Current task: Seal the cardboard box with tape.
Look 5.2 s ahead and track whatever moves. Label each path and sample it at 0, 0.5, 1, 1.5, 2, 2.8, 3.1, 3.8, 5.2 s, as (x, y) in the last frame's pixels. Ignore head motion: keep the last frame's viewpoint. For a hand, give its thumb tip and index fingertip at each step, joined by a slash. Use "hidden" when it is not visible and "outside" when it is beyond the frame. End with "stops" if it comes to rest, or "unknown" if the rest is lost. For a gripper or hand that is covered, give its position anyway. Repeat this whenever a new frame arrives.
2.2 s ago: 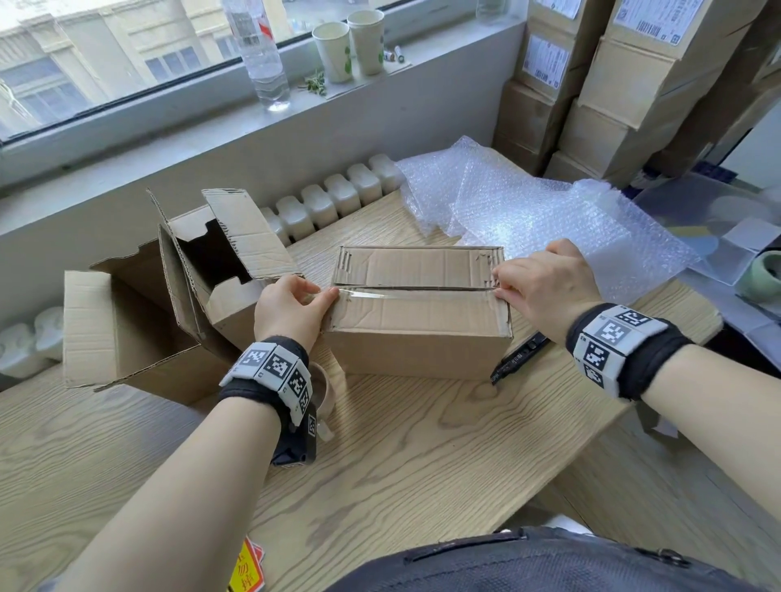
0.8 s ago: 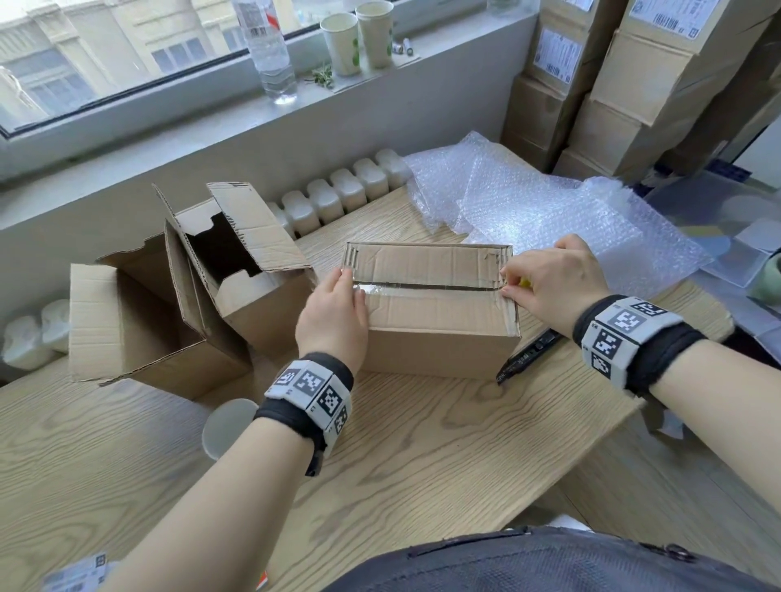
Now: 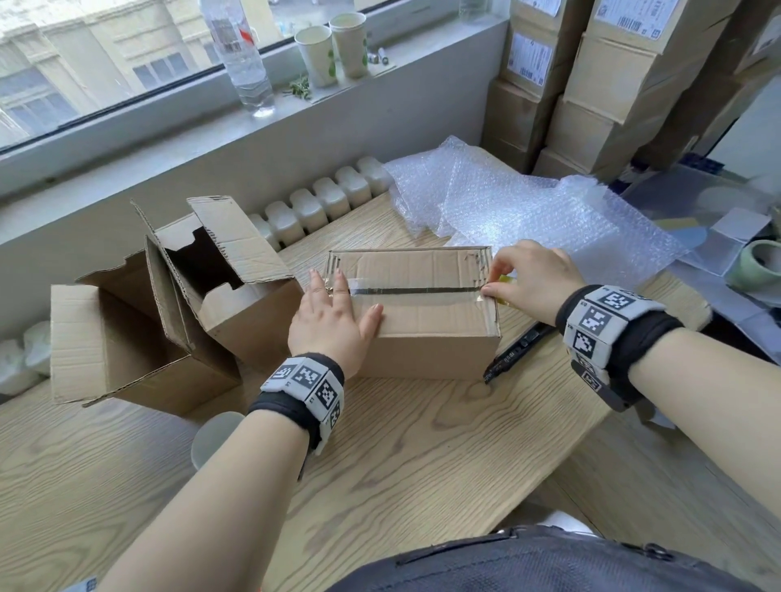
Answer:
closed cardboard box: (412, 312) (412, 311) (413, 311) (408, 310) (408, 296) (405, 294) (404, 293) (392, 296) (406, 325)
yellowish tape roll: (506, 286) (508, 297) (520, 305) (521, 306) (535, 297) (541, 306) (549, 310) (531, 334) (518, 399)
left hand: (377, 301)/(335, 269) (376, 302)/(335, 269) (377, 302)/(336, 272) (447, 308)/(416, 268) (517, 302)/(469, 259) (494, 281)/(428, 267) (490, 287)/(426, 270) (474, 298)/(417, 276) (466, 386)/(452, 399)
right hand: (477, 285)/(492, 281) (485, 270)/(520, 283) (488, 259)/(527, 291) (486, 261)/(524, 296) (504, 286)/(526, 300) (515, 295)/(516, 305) (514, 301)/(521, 315) (491, 316)/(503, 336) (542, 360)/(536, 337)

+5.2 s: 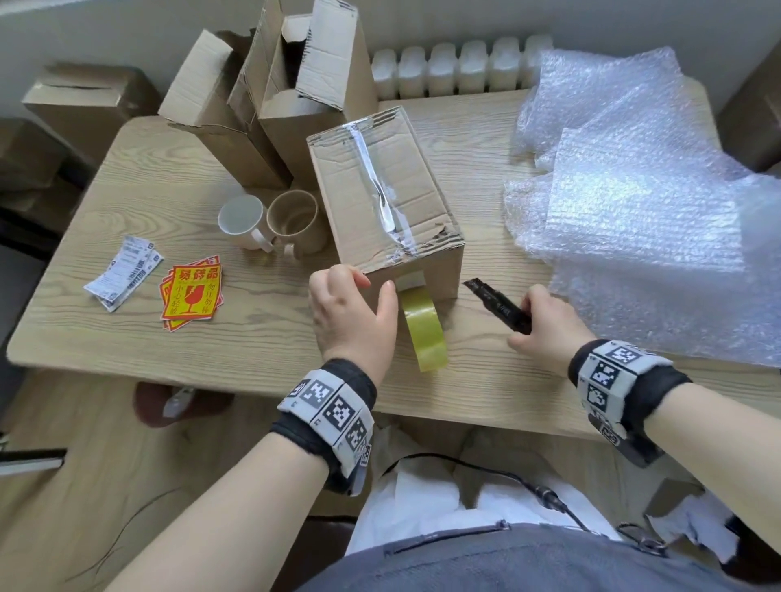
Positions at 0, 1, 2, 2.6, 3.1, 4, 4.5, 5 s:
yellowish tape roll: (423, 330) (426, 333) (409, 359) (409, 361) (400, 351) (371, 352) (270, 307) (220, 285)
black utility knife: (503, 308) (456, 274) (470, 328) (527, 319) stops
left hand: (387, 284)/(365, 283) (409, 289)/(411, 291) (403, 319)/(404, 318) (407, 324)/(408, 319) (402, 322)/(398, 307) (374, 328)/(355, 316) (277, 310)/(272, 295) (300, 252)/(298, 240)
right hand: (506, 336)/(520, 314) (475, 293)/(459, 278) (479, 325)/(474, 317) (408, 319)/(409, 294) (403, 317)/(411, 304) (372, 318)/(373, 319) (292, 307)/(288, 303) (308, 229)/(341, 194)

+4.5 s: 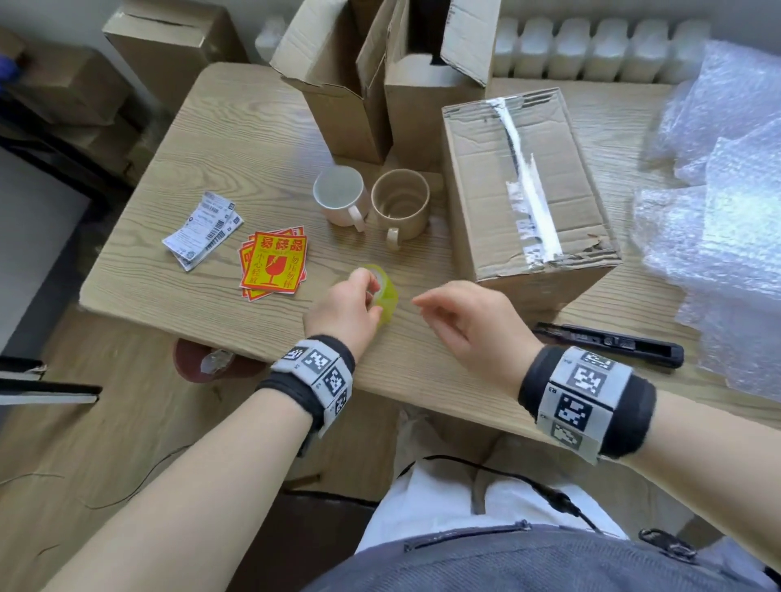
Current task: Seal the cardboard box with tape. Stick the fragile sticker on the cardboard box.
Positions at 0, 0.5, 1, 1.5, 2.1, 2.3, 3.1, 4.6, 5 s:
closed cardboard box: (527, 199) (518, 201) (536, 226) (543, 226) (580, 207) (581, 183) (576, 198) stops
yellowish tape roll: (376, 297) (337, 274) (362, 292) stops
red and yellow fragile sticker: (276, 262) (276, 262) (276, 262) (276, 262) (276, 262) (276, 262) (286, 261) (261, 140) (254, 175)
left hand: (380, 300)/(375, 283) (415, 242)/(410, 227) (511, 166)/(498, 116) (506, 133)/(489, 114) (564, 211)/(550, 154) (553, 214)/(546, 165) (279, 238)/(282, 226) (206, 162)/(210, 156) (196, 144)/(189, 135)
right hand: (423, 307)/(414, 301) (462, 226)/(487, 187) (518, 253)/(535, 226) (579, 247)/(666, 208) (629, 238)/(661, 255) (626, 223)/(656, 233) (314, 221)/(317, 217) (214, 158)/(221, 154) (190, 141)/(203, 148)

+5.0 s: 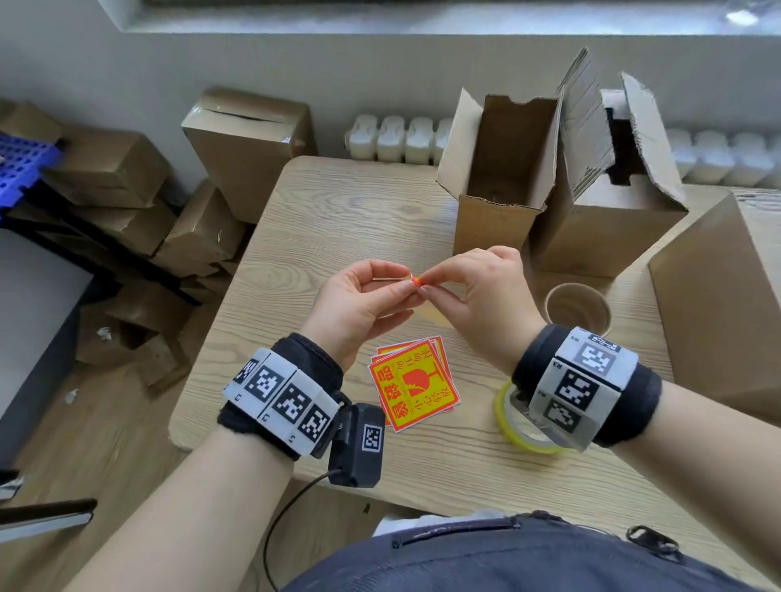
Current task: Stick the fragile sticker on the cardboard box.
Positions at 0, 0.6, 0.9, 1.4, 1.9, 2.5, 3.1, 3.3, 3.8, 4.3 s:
closed cardboard box: (722, 305) (722, 305) (722, 305) (722, 305) (722, 305) (722, 305) (742, 303) (739, 301) (722, 308) (712, 307)
red and yellow fragile sticker: (427, 297) (421, 300) (427, 276) (413, 212) (407, 215) (565, 227) (712, 300) (719, 303) (777, 299) outside
white sticker backing paper: hidden hidden (386, 286) (354, 250) (333, 236) stops
left hand: (413, 282)/(407, 273) (409, 283)/(400, 275) (343, 277)/(369, 272) (325, 259)/(331, 246) (389, 218)/(399, 237) (513, 248)/(512, 251) (646, 302)/(652, 305) (648, 301)/(653, 305) (695, 302)/(706, 303) (708, 289)/(724, 290)
right hand: (415, 282)/(416, 284) (406, 272)/(409, 279) (458, 238)/(455, 244) (464, 216)/(458, 220) (444, 239)/(440, 241) (584, 266)/(604, 241) (745, 327)/outside (765, 331)/outside outside outside

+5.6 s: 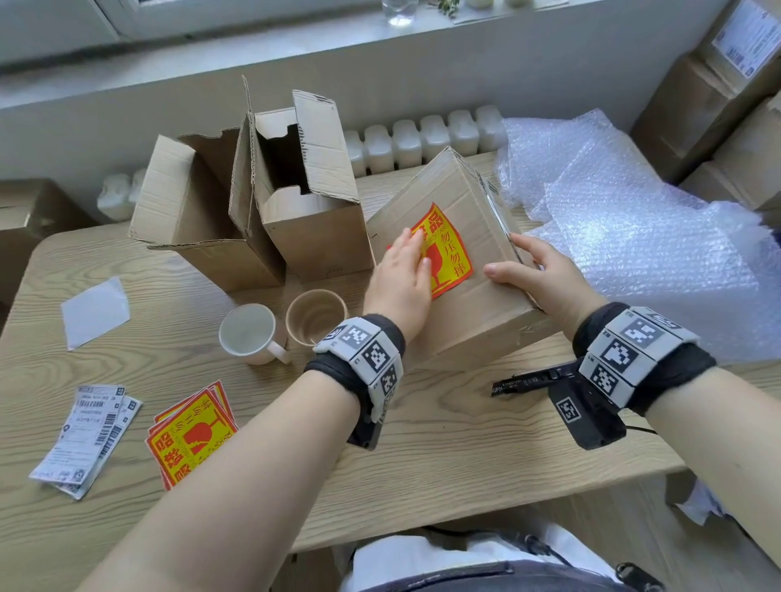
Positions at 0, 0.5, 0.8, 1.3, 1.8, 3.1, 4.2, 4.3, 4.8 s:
red and yellow fragile sticker: (439, 251) (431, 245) (429, 245) (424, 251) (424, 251) (416, 252) stops
left hand: (424, 255)/(415, 228) (443, 249)/(423, 215) (461, 248)/(444, 204) (476, 312)/(467, 259) (460, 324)/(419, 275) (494, 261)/(467, 216) (482, 323)/(450, 258) (482, 344)/(447, 278) (466, 329)/(444, 272)
right hand: (487, 264)/(507, 230) (471, 266)/(497, 231) (468, 268)/(491, 233) (468, 269)/(492, 236) (471, 266)/(494, 232) (467, 269)/(491, 237) (465, 272)/(482, 241) stops

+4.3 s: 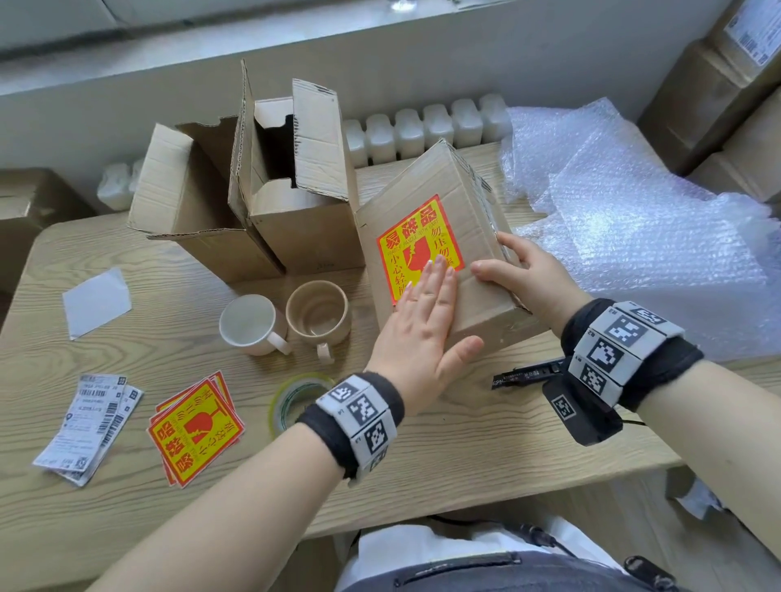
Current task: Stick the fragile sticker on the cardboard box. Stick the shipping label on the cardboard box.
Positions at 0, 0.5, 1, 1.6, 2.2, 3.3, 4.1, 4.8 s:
closed cardboard box: (445, 253) (446, 254) (449, 255) (442, 246) (425, 246) hidden hidden (205, 307)
red and yellow fragile sticker: (419, 249) (416, 251) (414, 249) (388, 253) hidden hidden hidden (203, 300)
white printed shipping label: (82, 422) (82, 422) (82, 422) (82, 422) (82, 422) (64, 421) (25, 374) outside
left hand: (482, 336)/(448, 269) (467, 320)/(445, 263) (435, 321)/(396, 281) (424, 259)/(411, 269) (369, 273)/(379, 285) (66, 452)/(84, 448) (3, 413)/(9, 407) outside
right hand: (462, 263)/(488, 231) (463, 261)/(483, 230) (456, 259)/(491, 227) (442, 266)/(461, 225) (395, 277)/(401, 245) (77, 413)/(92, 393) (73, 333)/(54, 327) outside

